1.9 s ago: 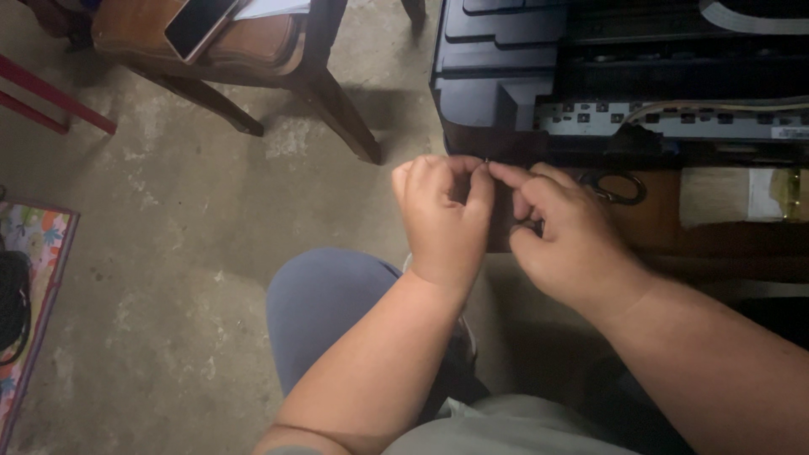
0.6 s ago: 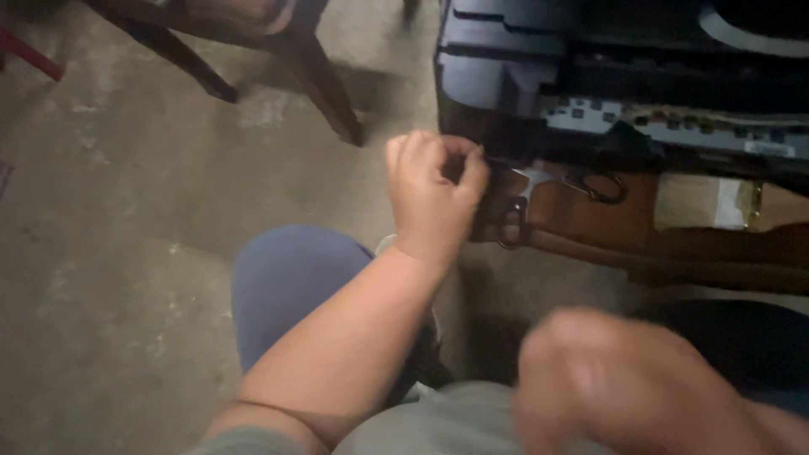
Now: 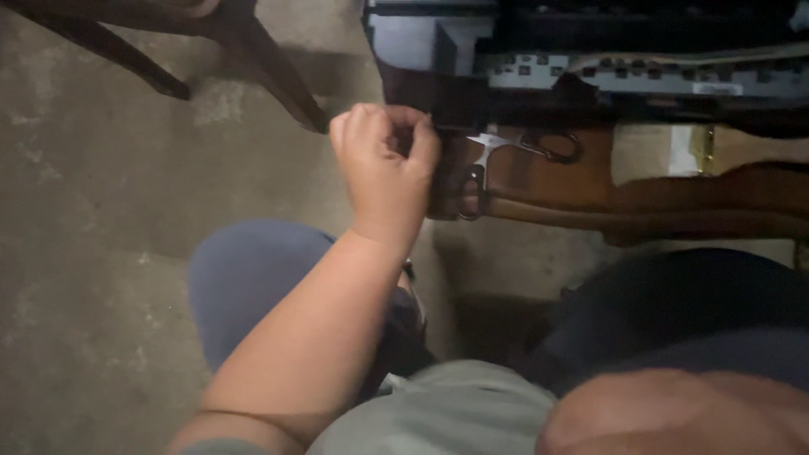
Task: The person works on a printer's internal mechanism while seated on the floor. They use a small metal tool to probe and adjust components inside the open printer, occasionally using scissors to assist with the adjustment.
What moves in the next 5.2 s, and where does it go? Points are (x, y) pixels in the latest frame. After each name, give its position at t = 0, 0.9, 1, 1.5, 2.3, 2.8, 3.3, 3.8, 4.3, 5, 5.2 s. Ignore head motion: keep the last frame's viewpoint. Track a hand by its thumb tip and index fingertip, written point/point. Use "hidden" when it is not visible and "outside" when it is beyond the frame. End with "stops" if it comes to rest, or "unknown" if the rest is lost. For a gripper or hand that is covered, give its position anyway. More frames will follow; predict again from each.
right hand: (480, 430)/(456, 413) (459, 178)/(440, 126) (459, 179)/(441, 124) (455, 183)/(439, 120) (456, 184)/(437, 121) (448, 185)/(433, 119) (454, 182)/(438, 119) (456, 191)/(435, 118) (462, 191)/(438, 117) (468, 190)/(440, 120) (467, 193)/(449, 120)

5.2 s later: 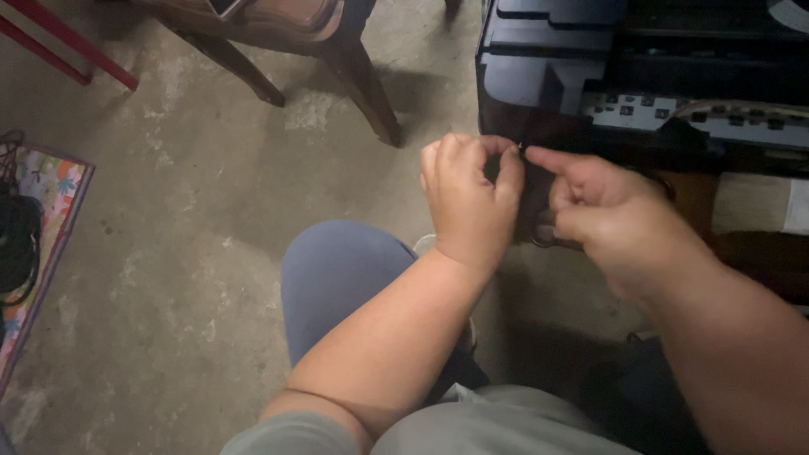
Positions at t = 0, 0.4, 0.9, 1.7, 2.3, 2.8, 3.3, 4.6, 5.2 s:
tiny metal part: (521, 148) (520, 145) (520, 145) (534, 154) (546, 162) (550, 161) (549, 163) (530, 148) (529, 147)
left hand: (514, 155)/(510, 152) (515, 157)/(514, 151) (520, 158)/(515, 150) (529, 168)/(525, 161) (539, 175)/(531, 170) (535, 179)/(536, 169) (539, 181)/(536, 164) (525, 152)/(519, 148) (525, 153)/(520, 150)
right hand: (549, 224)/(536, 151) (549, 223)/(526, 150) (556, 220)/(527, 147) (568, 223)/(545, 168) (559, 183)/(558, 164) (561, 172)/(561, 160) (560, 173)/(558, 160) (574, 181)/(570, 166) (572, 179)/(567, 167)

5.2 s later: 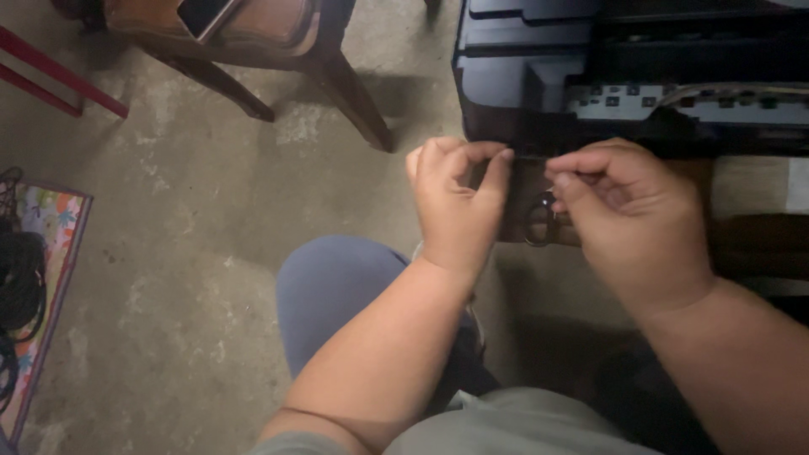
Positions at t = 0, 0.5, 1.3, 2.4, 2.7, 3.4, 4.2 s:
right hand: (557, 180)/(550, 168) (555, 181)/(548, 169) (551, 184)/(544, 172) (530, 189)/(524, 166) (528, 190)/(522, 169) (521, 192)/(512, 153) (522, 195)/(511, 156)

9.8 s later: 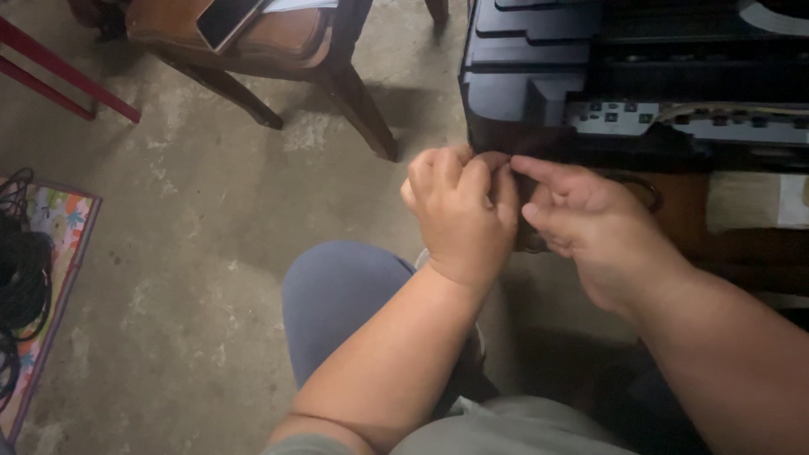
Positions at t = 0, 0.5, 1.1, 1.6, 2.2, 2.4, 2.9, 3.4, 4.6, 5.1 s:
right hand: (528, 206)/(515, 162) (527, 212)/(520, 164) (522, 214)/(517, 167) (520, 215)/(515, 164) (534, 206)/(517, 165) (530, 206)/(516, 165) (529, 209)/(517, 163) (527, 224)/(517, 168) stops

